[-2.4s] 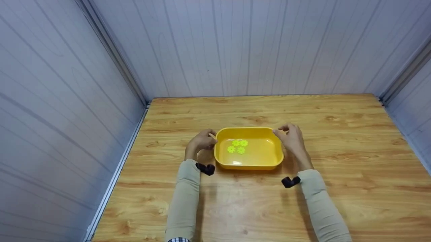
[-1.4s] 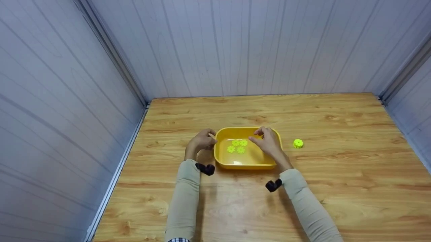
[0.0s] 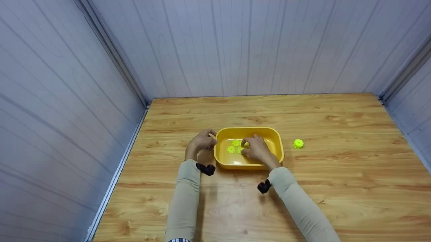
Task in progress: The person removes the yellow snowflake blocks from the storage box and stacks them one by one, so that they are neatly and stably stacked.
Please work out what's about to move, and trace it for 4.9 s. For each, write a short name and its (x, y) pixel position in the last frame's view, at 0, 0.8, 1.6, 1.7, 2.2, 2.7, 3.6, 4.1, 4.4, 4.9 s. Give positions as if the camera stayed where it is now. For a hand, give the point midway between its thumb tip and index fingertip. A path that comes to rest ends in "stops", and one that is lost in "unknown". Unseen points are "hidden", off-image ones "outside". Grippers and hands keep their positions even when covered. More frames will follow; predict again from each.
yellow snowflake block: (240, 150) (241, 151) (242, 152) (242, 152) (242, 151) (245, 144) (262, 132) (275, 128) (282, 128) (293, 132)
right hand: (239, 148) (239, 150) (242, 150) (242, 150) (242, 147) (246, 141) (264, 130) (276, 126) (284, 127) (295, 131)

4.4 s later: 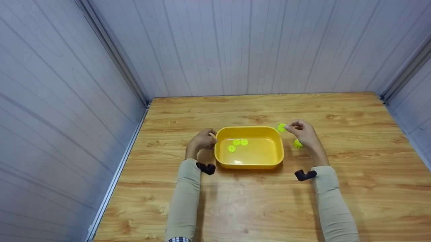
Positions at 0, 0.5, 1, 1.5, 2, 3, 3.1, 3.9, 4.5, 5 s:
yellow snowflake block: (282, 128) (293, 131) (300, 136) (300, 140) stops
right hand: (285, 126) (295, 130) (302, 135) (302, 138) (302, 139) (301, 134) (300, 132) (287, 125) (265, 126) (251, 132)

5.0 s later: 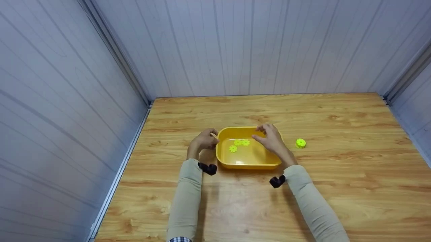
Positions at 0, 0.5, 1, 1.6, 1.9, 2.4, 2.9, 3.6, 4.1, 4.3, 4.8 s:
yellow snowflake block: (246, 143) (246, 143) (246, 143) (246, 143) (245, 145) (247, 146) (245, 147) (246, 144) (250, 138) (251, 136) (259, 131)
right hand: (252, 132) (246, 137) (244, 139) (243, 141) (244, 145) (246, 146) (246, 145) (247, 141) (252, 137) (254, 135) (262, 130)

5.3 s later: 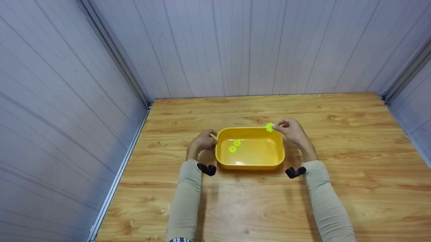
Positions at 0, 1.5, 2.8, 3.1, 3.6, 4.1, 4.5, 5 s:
yellow snowflake block: (270, 127) (299, 135) (300, 141) stops
right hand: (272, 126) (301, 134) (303, 140) (303, 140) (302, 138) (297, 133) (290, 128) (277, 126)

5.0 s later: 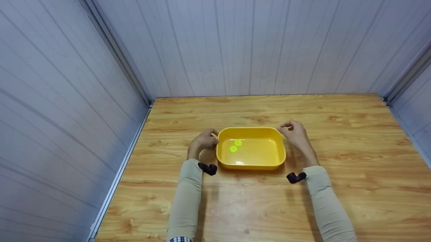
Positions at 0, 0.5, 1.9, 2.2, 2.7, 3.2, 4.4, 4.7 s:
yellow snowflake block: (238, 143) (238, 143) (238, 143) (238, 143) (238, 143) (240, 147) (244, 145) (247, 142)
right hand: (278, 126) (263, 127) (238, 140) (237, 141) (236, 141) (238, 146) (243, 141) (247, 137)

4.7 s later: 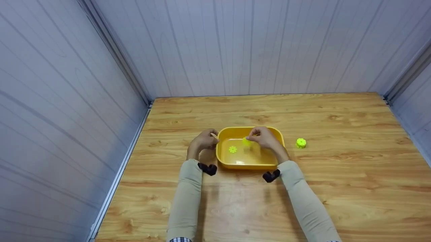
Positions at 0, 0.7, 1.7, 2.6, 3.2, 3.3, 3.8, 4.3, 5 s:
yellow snowflake block: (246, 141) (261, 131) (290, 130) (301, 139) stops
right hand: (246, 137) (262, 127) (291, 126) (302, 136) (303, 138) (303, 138) (300, 132) (288, 127) (260, 127)

